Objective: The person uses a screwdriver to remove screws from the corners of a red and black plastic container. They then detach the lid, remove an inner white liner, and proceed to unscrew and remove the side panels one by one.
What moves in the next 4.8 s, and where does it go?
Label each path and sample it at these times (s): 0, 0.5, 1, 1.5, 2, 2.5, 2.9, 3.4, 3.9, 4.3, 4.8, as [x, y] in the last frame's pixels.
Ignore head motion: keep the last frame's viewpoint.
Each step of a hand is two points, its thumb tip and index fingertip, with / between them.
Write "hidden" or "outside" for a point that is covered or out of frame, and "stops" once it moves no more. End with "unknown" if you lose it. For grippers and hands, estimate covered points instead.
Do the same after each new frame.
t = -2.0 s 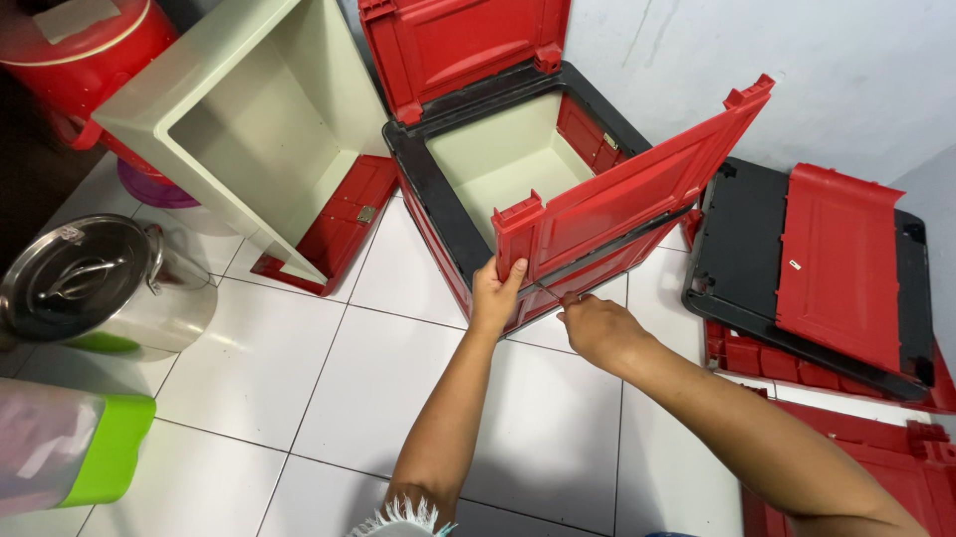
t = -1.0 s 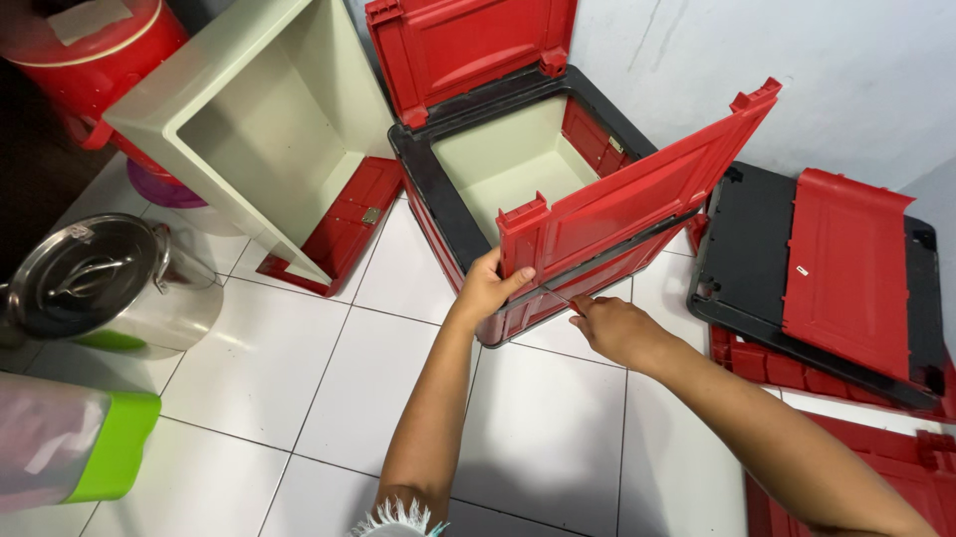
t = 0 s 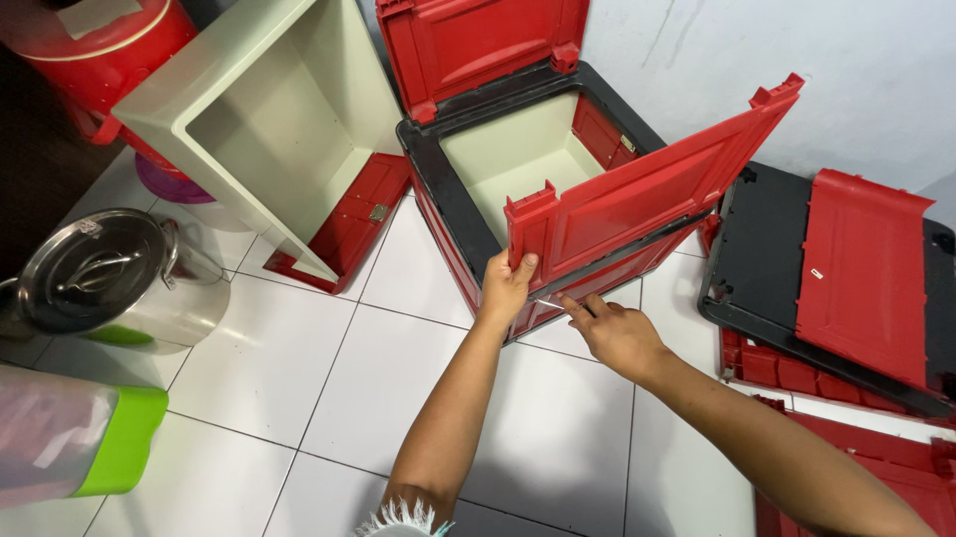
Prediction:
red and black screwdriver: [569, 309] [591, 298] [582, 293] [583, 300] [584, 300] [580, 301] [580, 301] [571, 305] [578, 303] [570, 312] [569, 308]
left hand: [537, 253]/[542, 252] [540, 255]/[543, 249] [535, 253]/[534, 249] [533, 251]/[531, 248] [530, 250]/[531, 244] [535, 253]/[533, 244] [536, 253]/[536, 246] [530, 249]/[528, 243] [534, 252]/[533, 241] [510, 266]/[513, 240] [526, 261]/[526, 246]
right hand: [574, 327]/[564, 297] [593, 311]/[595, 297] [585, 309]/[590, 292] [583, 308]/[582, 295] [585, 311]/[584, 300] [576, 313]/[586, 304] [576, 312]/[586, 304] [573, 313]/[566, 314] [577, 312]/[578, 310] [580, 335]/[576, 309] [578, 324]/[573, 302]

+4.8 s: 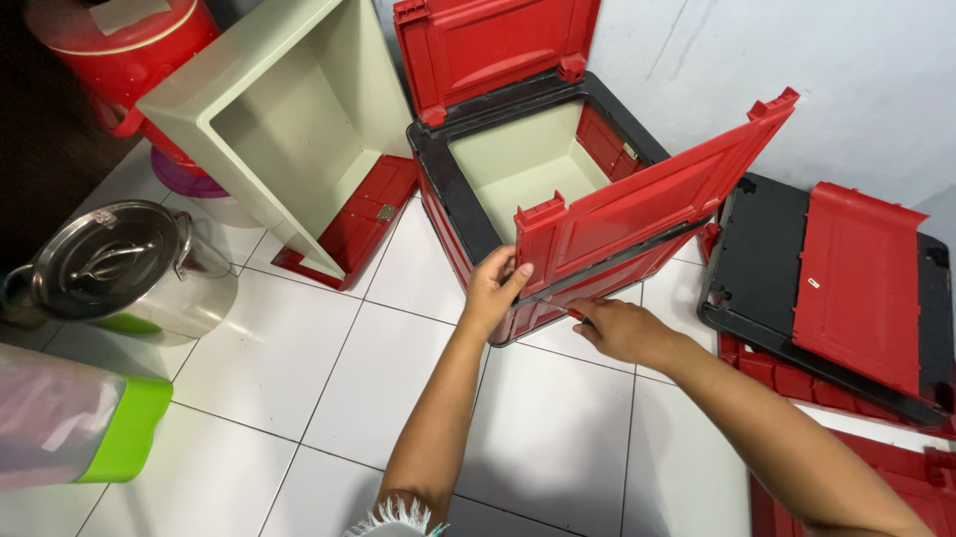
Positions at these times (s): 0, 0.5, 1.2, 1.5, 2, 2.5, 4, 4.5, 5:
red and black screwdriver: [572, 313] [692, 297] [679, 274] [682, 264] [678, 238] [660, 254] [534, 282] [565, 298] [623, 285]
red and black plastic container: [536, 200] [542, 199] [549, 183] [550, 183] [546, 178] [541, 176] [534, 187] [536, 182] [536, 208]
red plastic side panel: [645, 206] [653, 222] [596, 216] [601, 217] [593, 198] [594, 196] [581, 191] [602, 204] [656, 219]
left hand: [531, 265]/[531, 250] [532, 261]/[531, 264] [465, 222]/[470, 217] [475, 226]/[478, 221] [470, 228]/[475, 228] [469, 230]/[474, 229] [474, 248]/[472, 242] [487, 245]/[481, 235] [543, 294]/[517, 286]
right hand: [580, 329]/[576, 308] [689, 309]/[693, 297] [680, 288]/[678, 279] [676, 276]/[681, 258] [681, 251]/[675, 233] [666, 269]/[655, 252] [551, 290]/[536, 276] [568, 317]/[576, 303] [644, 289]/[628, 258]

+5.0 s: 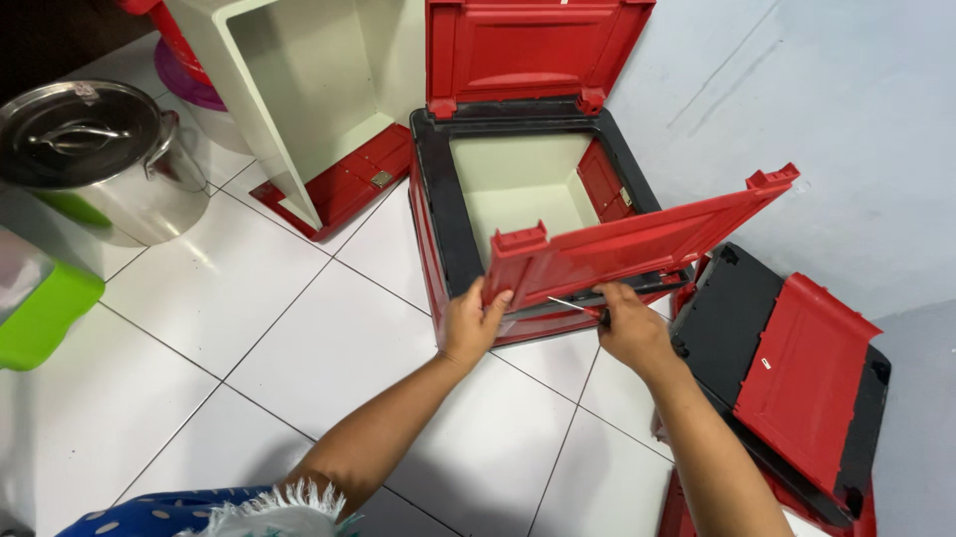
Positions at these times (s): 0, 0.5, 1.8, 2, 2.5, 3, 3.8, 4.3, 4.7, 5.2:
red and black screwdriver: [589, 312] [642, 319] [656, 361] [662, 363] [651, 359] [637, 364] [648, 354] [642, 350] stops
red and black plastic container: [529, 212] [535, 225] [556, 208] stops
red plastic side panel: [630, 251] [663, 249] [757, 187] stops
left hand: [509, 296]/[487, 281] [523, 367]/[559, 304] [609, 322]/[607, 279] [609, 321]/[605, 277] [613, 316]/[609, 276] stops
right hand: [607, 321]/[601, 287] [647, 332]/[635, 283] [647, 372]/[660, 370] [657, 370]/[659, 375] [652, 362]/[644, 376] [639, 366]/[626, 367] [648, 353]/[643, 359] [642, 354]/[638, 359] [640, 358]/[636, 359] [639, 352]/[634, 349]

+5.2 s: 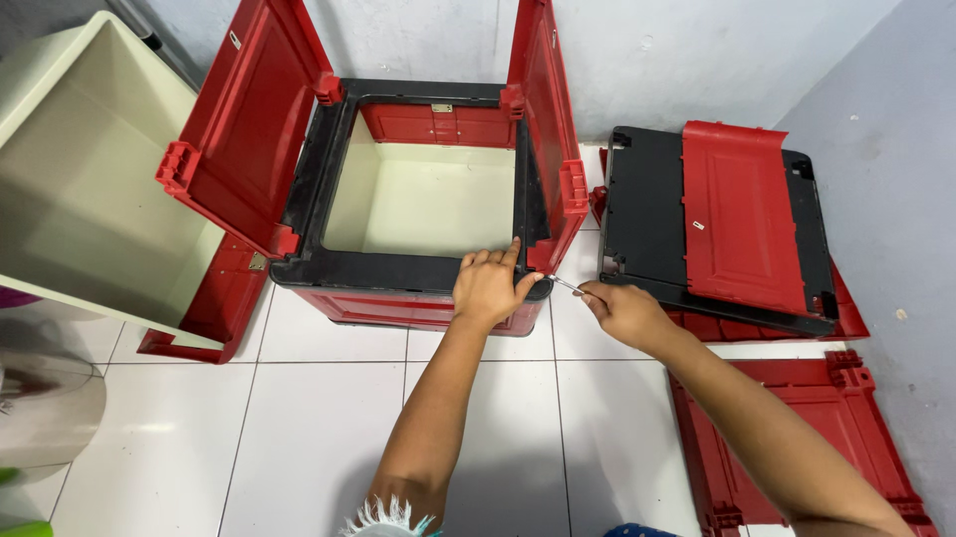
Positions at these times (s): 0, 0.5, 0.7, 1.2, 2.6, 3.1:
red and black screwdriver: [581, 292] [599, 273] [592, 279] [576, 287] [570, 276] [568, 281]
left hand: [540, 276]/[513, 240] [543, 276]/[512, 238] [539, 276]/[511, 240] [519, 289]/[499, 252] [535, 288]/[509, 250] [533, 297]/[513, 253]
right hand: [582, 297]/[579, 295] [603, 275]/[606, 280] [592, 279]/[592, 282] [576, 288]/[577, 292] [570, 278]/[569, 277] [570, 282]/[564, 287]

